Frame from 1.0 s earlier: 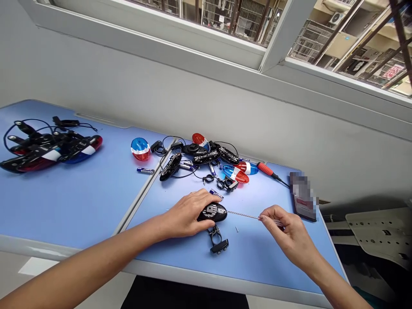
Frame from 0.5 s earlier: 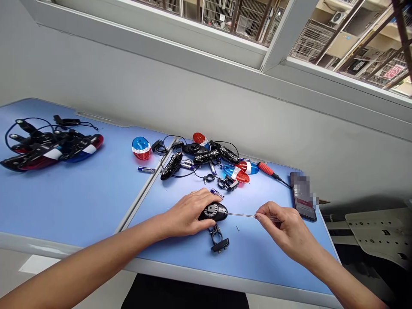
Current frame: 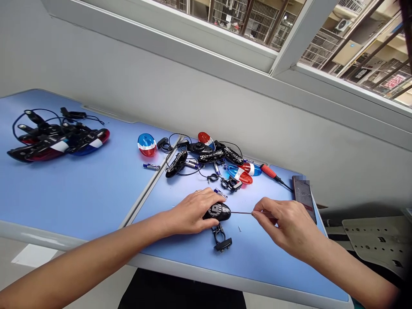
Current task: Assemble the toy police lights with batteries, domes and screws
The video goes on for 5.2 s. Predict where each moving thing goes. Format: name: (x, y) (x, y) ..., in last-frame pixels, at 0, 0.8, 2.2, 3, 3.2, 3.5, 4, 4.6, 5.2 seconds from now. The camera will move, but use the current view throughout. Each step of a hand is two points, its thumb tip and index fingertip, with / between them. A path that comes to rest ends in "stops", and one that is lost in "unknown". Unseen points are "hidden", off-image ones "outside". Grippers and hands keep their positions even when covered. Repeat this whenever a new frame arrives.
red-handled screwdriver: (254, 214) (251, 214) (250, 210) (244, 208) (249, 208) (247, 209) (249, 206) (248, 207) (248, 211)
left hand: (215, 222)/(226, 204) (216, 222)/(227, 204) (217, 221)/(227, 208) (216, 223)/(227, 209) (216, 223)/(227, 208) (215, 224)/(228, 209) (215, 224)/(227, 210) stops
right hand: (255, 210)/(257, 217) (253, 211)/(256, 219) (252, 205)/(257, 215) (245, 200)/(251, 208) (251, 209)/(248, 207) (244, 203)/(258, 209) (247, 205)/(255, 205) (252, 207)/(260, 209) (247, 212)/(261, 211)

